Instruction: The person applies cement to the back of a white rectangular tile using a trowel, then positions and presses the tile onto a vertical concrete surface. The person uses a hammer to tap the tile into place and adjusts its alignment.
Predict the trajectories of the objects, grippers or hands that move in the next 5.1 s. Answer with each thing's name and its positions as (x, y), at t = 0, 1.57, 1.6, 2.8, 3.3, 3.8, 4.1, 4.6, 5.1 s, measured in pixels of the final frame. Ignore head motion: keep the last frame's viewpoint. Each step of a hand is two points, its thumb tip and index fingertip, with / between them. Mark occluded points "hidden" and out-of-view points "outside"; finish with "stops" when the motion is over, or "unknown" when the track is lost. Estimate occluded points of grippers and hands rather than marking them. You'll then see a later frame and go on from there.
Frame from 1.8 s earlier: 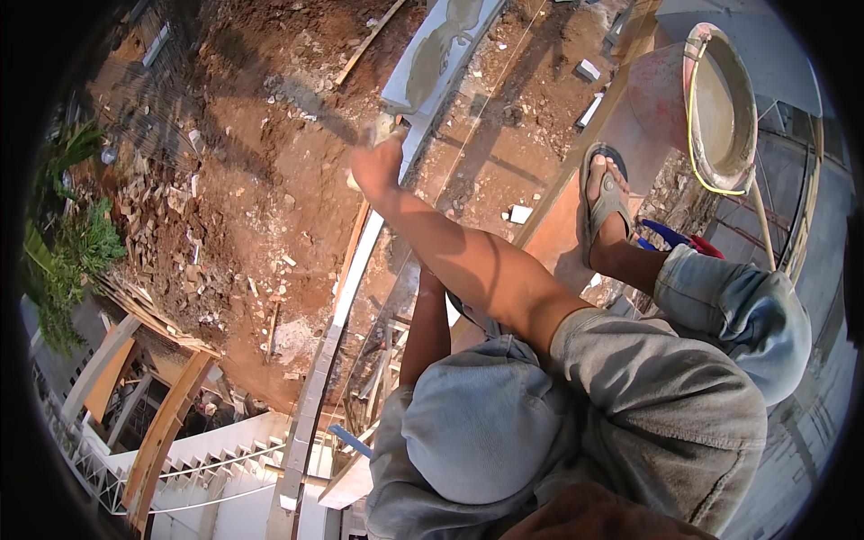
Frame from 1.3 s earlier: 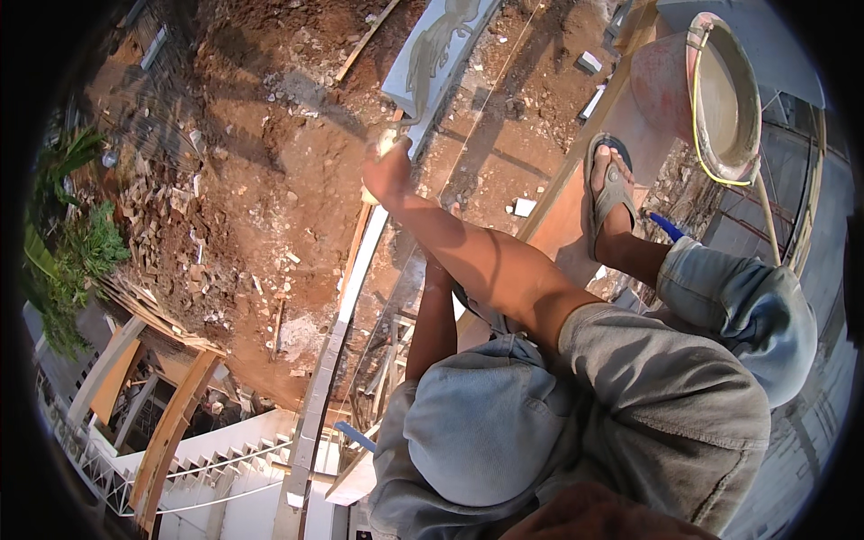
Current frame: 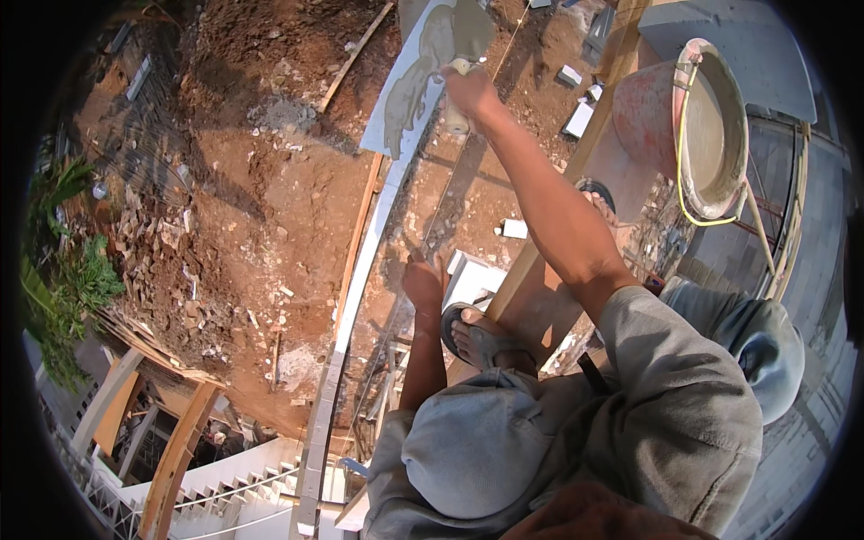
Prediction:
trowel with wooden handle: (466, 47) (428, 153) (426, 153) (398, 171) (405, 199) (421, 160) (423, 190) (442, 168) (430, 142)
left hand: (438, 257)/(417, 253) (443, 256)/(425, 252) (443, 256)/(425, 250) (437, 250)/(416, 247) (444, 250)/(417, 240) (441, 256)/(433, 246) (444, 259)/(428, 248) (439, 255)/(419, 247) (436, 254)/(416, 249)
right hand: (442, 67)/(444, 77) (407, 191)/(422, 189) (407, 195)/(418, 195) (362, 201)/(390, 191) (378, 238)/(402, 226) (387, 201)/(413, 188) (441, 256)/(449, 227) (447, 244)/(463, 218) (416, 197)/(436, 177)

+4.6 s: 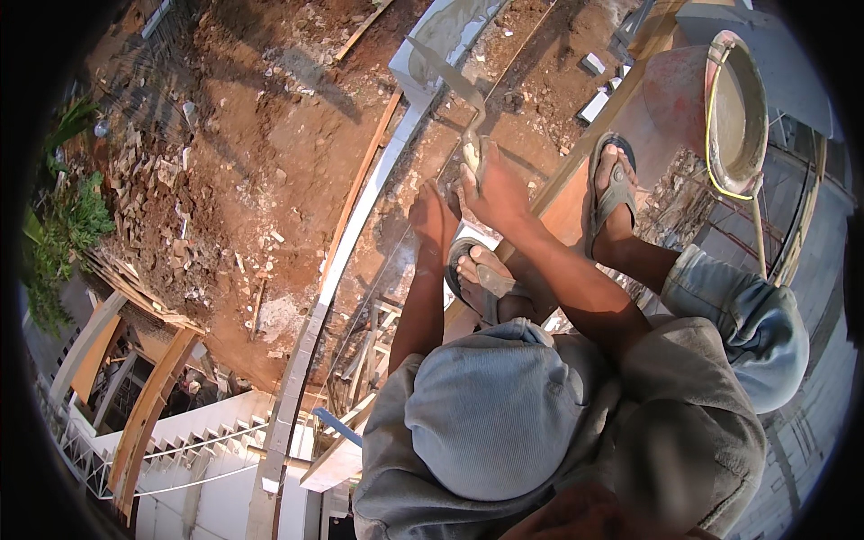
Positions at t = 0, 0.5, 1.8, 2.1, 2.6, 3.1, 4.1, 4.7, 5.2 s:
trowel with wooden handle: (470, 100) (463, 72) (506, 28) outside outside outside (791, 161) (727, 172) (709, 161)
white rectangular concrete block: (772, 57) (772, 57) (772, 57) (772, 57) (772, 57) (772, 57) (772, 57) (772, 57) (791, 76)
left hand: (448, 195)/(429, 185) (446, 194)/(426, 187) (444, 192)/(424, 189) (449, 193)/(429, 191) (446, 194)/(426, 193) (429, 187)/(408, 180) (611, 285)/(572, 260) unknown
right hand: (464, 176)/(484, 154) (440, 121)/(461, 110) (500, 72)/(517, 68) (540, 13)/(556, 16) (539, 13)/(559, 14) (535, 12)/(549, 8) (777, 242)/(759, 230) (719, 212)/(706, 219) (693, 169)/(685, 187)

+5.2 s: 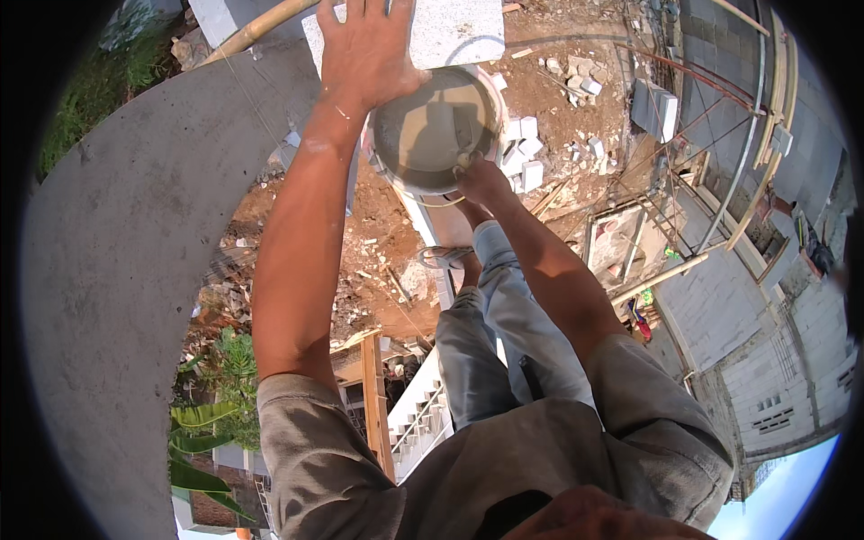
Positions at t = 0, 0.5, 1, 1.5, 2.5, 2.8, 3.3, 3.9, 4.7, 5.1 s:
trowel with wooden handle: (466, 146) (456, 172) (456, 172) (456, 172) (456, 172) (464, 141) (472, 166) (483, 195) (462, 327) (477, 309)
white rectangular concrete block: (421, 30) (353, 70) (344, 120) (360, 286) (397, 254) (409, 247) (414, 238) (433, 224) (443, 235) (446, 232)
left hand: (424, 56)/outside (337, 142)/(277, 87) (380, 178)/(307, 172) (408, 298)/(335, 287) (439, 268)/(384, 297) (459, 262)/(399, 286) (462, 260)/(401, 275) (476, 255)/(413, 269) (492, 252)/(445, 271) (492, 255)/(446, 265)
right hand: (454, 176)/(473, 165) (416, 31)/(408, 68) (359, 67)/(382, 64) (429, 347)/(424, 294) (459, 295)/(460, 272) (464, 150)/(491, 141) (487, 182)/(493, 181) (518, 222)/(511, 221) (494, 359)/(506, 327) (525, 340)/(529, 316)

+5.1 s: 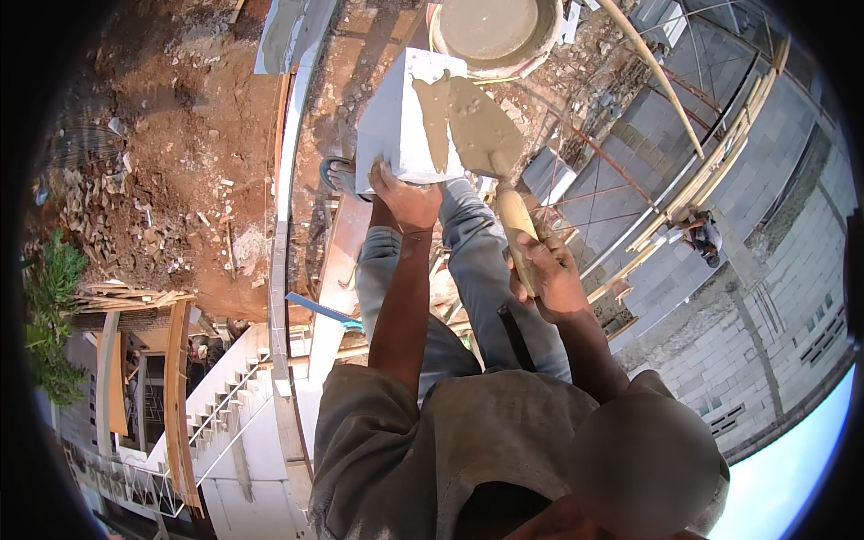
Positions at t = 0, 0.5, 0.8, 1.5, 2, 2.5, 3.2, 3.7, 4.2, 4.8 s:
trowel with wooden handle: (497, 159) (524, 128) (520, 140) (518, 94) (520, 85) (469, 101) (510, 70) (511, 133) (466, 92) (492, 59)
white rectangular concrete block: (408, 119) (423, 121) (420, 121) (424, 121) (422, 122) (416, 111) (415, 102) (411, 100) (410, 107) (418, 103)
left hand: (439, 170)/(382, 158) (446, 169)/(399, 146) (443, 170)/(393, 144) (441, 180)/(387, 148) (436, 181)/(381, 155) (430, 164)/(371, 133) (427, 160)/(368, 124) (433, 156)/(377, 119) (441, 154)/(387, 117) (441, 159)/(388, 123)
right hand: (525, 235)/(508, 223) (563, 152)/(557, 171) (568, 145)/(568, 167) (557, 115)/(555, 114) (551, 108)/(550, 113) (471, 164)/(491, 137) (530, 147)/(540, 106) (537, 224)/(534, 183) (508, 165)/(506, 124) (514, 127)/(521, 91)

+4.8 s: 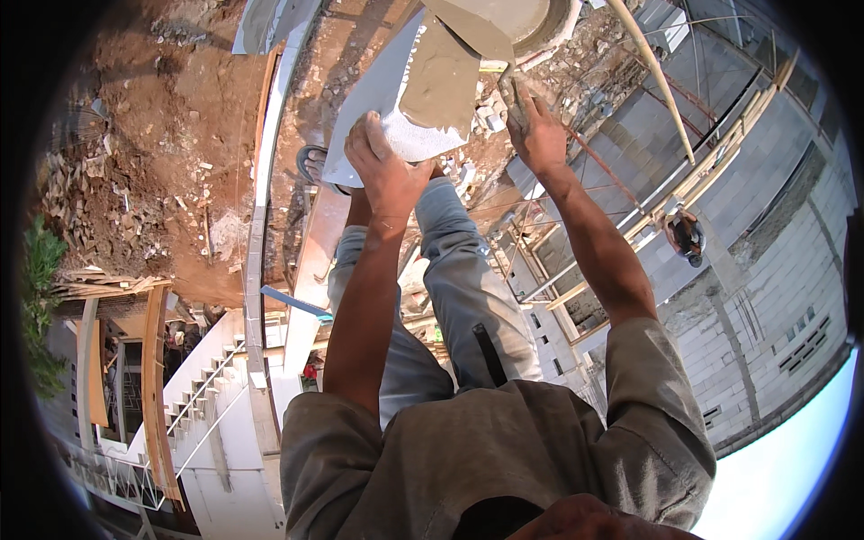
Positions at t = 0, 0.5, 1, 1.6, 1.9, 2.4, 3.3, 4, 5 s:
trowel with wooden handle: (494, 49) (537, 63) (481, 93) (518, 118) (517, 76) (536, 41) (491, 42) stops
white rectangular concrete block: (408, 92) (415, 90) (407, 95) (408, 90) (404, 93) (418, 62) (246, 92) (222, 48) outside
left hand: (429, 155)/(372, 114) (427, 152)/(367, 111) (428, 147)/(378, 103) (414, 149)/(350, 105) (404, 162)/(343, 109) (414, 137)/(349, 73) (352, 99)/(224, 158) (196, 144)/(216, 120) (192, 78)/(212, 63)
right hand: (511, 123)/(521, 86) (525, 138)/(548, 108) (517, 180)/(521, 135) (538, 209)/(543, 167) (557, 148)/(550, 123) (538, 81)/(530, 81) (297, 152)/(332, 99) (178, 46)/(266, 7) outside

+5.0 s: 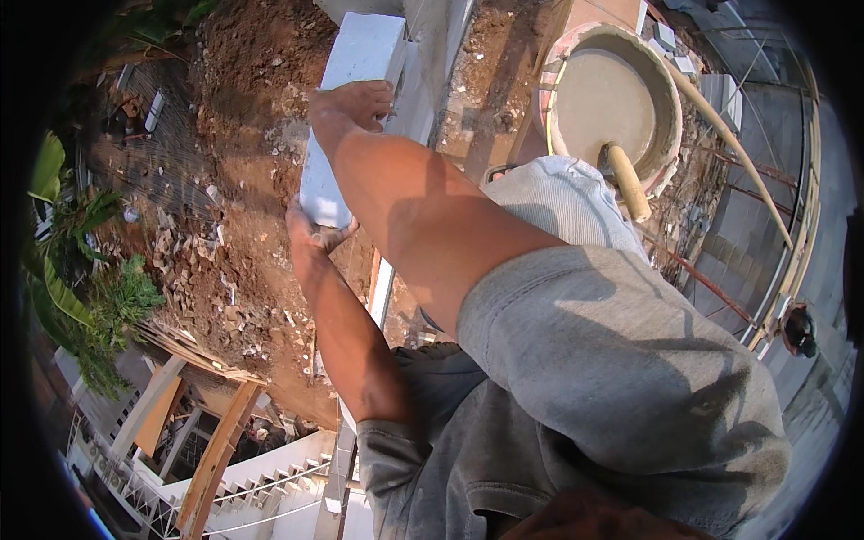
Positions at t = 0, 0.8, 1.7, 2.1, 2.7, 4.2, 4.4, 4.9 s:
white rectangular concrete block: (351, 115) (358, 99) (358, 126) (361, 120) (357, 125) (371, 114) stops
left hand: (297, 192)/(319, 181) (307, 170)/(332, 163) (318, 176)/(332, 197) (325, 166)/(338, 186) (323, 166)/(338, 189) (329, 160)/(333, 169) (329, 160)/(332, 173) (332, 168)/(331, 182)
right hand: (315, 89)/(372, 82) (326, 72)/(371, 61) (416, 27)/(343, 30) (414, 21)/(345, 26) (413, 19)/(345, 21) (422, 21)/(347, 21) (422, 20)/(347, 18) (412, 29)/(344, 26)

